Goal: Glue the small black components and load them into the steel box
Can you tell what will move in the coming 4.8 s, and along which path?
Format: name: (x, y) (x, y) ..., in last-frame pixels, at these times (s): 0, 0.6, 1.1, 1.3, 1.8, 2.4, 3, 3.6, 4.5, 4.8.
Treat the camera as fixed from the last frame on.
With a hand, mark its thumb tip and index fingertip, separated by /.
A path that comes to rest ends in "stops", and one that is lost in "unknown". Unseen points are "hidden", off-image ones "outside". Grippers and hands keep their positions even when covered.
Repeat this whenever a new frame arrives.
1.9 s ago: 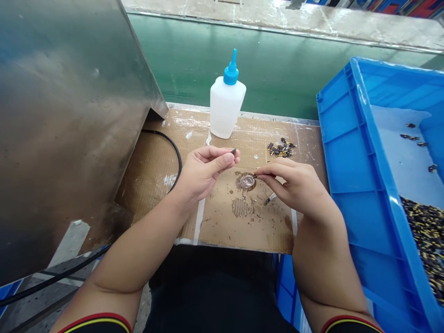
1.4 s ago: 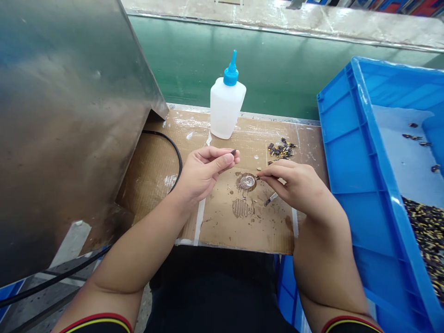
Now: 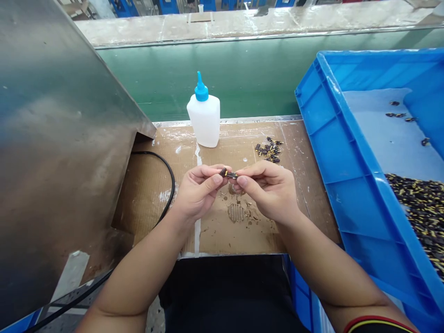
small dark plastic cap: (223, 172) (224, 173) (225, 173) (226, 173) (232, 168) (229, 169) (226, 171) (231, 175) stops
black component with gold tip: (232, 175) (231, 175) (231, 176) (231, 176) (236, 168) (232, 172) (228, 173) (230, 184) stops
left hand: (226, 177)/(219, 175) (228, 178)/(219, 177) (229, 178)/(221, 176) (229, 178)/(222, 177) (232, 176)/(229, 169) (230, 174)/(228, 169) (227, 174)/(226, 170) (229, 179)/(230, 175) (228, 178)/(229, 177) (232, 175)/(233, 175)
right hand: (235, 180)/(237, 177) (236, 183)/(235, 177) (236, 184)/(233, 179) (235, 183)/(232, 182) (244, 171)/(235, 174) (235, 181)/(228, 187) (233, 182)/(228, 183) (236, 176)/(232, 176) (237, 178)/(234, 175) (237, 179)/(230, 178)

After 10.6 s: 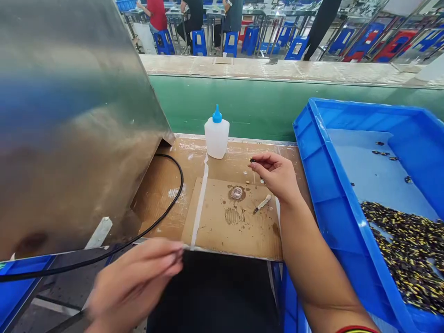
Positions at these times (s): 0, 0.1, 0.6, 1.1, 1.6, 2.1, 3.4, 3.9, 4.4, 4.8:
small dark plastic cap: hidden (214, 218) (224, 164) (222, 166) (220, 163) (219, 163) (220, 164) (224, 169) stops
black component with gold tip: (252, 160) (251, 161) (244, 163) (247, 185) (243, 187) (238, 188) (243, 187) (243, 179) (231, 172) (230, 174)
left hand: (177, 261)/(178, 261) (211, 226)/(211, 228) (225, 163)/(219, 167) (225, 166)/(218, 170) (222, 164)/(217, 168) (222, 163)/(217, 168) (223, 165)/(218, 169) (225, 169)/(220, 174) stops
right hand: (249, 164)/(252, 159) (248, 166)/(251, 160) (245, 165)/(243, 163) (249, 187)/(247, 187) (248, 186)/(244, 188) (245, 187)/(239, 190) (248, 186)/(244, 189) (244, 178)/(245, 179) (232, 180)/(233, 172) (231, 182)/(233, 173)

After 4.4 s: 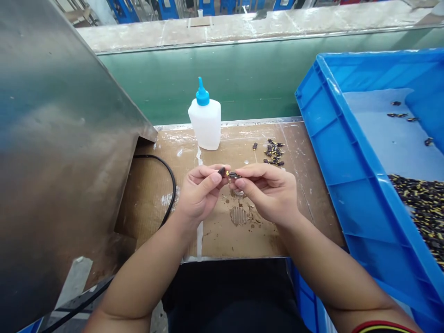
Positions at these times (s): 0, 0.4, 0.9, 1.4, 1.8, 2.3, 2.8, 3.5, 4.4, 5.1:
small dark plastic cap: (222, 172) (222, 174) (224, 174) (226, 174) (228, 174) (230, 171) (231, 168) (229, 171) (243, 179) (243, 179)
black component with gold tip: (232, 175) (232, 176) (232, 177) (232, 178) (233, 178) (233, 174) (233, 171) (232, 173) (242, 173) (243, 175)
left hand: (224, 176)/(215, 178) (225, 177)/(218, 179) (226, 178)/(219, 180) (228, 180)/(221, 179) (229, 180)/(224, 179) (231, 179)/(229, 177) (234, 175)/(231, 168) (231, 178)/(232, 172) (236, 185)/(241, 180) (240, 187)/(245, 185)
right hand: (235, 184)/(236, 175) (234, 186)/(235, 176) (234, 186)/(233, 178) (235, 188)/(232, 179) (235, 186)/(233, 180) (236, 178)/(232, 175) (241, 176)/(233, 175) (237, 178)/(232, 182) (247, 169)/(240, 166) (242, 171)/(241, 175)

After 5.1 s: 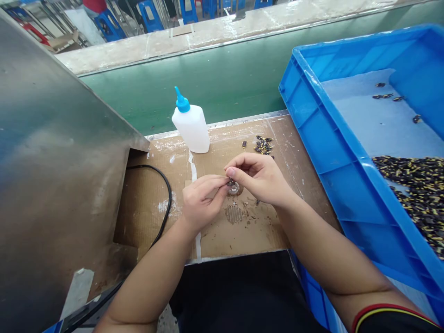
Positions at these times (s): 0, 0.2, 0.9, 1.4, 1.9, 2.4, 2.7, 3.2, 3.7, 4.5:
bunch of assembled dark components: hidden hidden hidden hidden (265, 175) (279, 180) (285, 183) (286, 184) (293, 189) (387, 288)
left hand: (229, 186)/(233, 184) (225, 183)/(227, 179) (220, 179)/(221, 178) (219, 182)/(222, 181) (222, 184)/(224, 184) (230, 189)/(231, 189) (233, 191)/(236, 192) stops
right hand: (224, 172)/(227, 175) (227, 169)/(227, 170) (275, 164)/(269, 161) (273, 177)/(266, 164) (268, 177)/(263, 171) (285, 181)/(273, 175) (289, 184)/(277, 177) (288, 185)/(277, 178) (297, 185)/(284, 176) (399, 288)/(355, 253)

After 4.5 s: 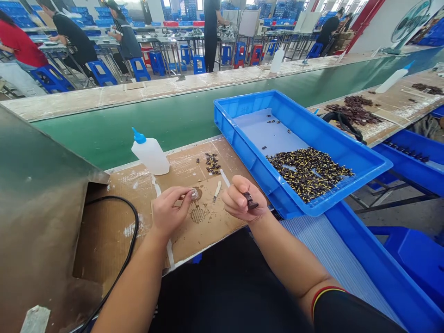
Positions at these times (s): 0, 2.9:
left hand: (190, 192)/(192, 193) (172, 184)/(172, 181)
right hand: (246, 195)/(244, 195) (309, 207)/(306, 219)

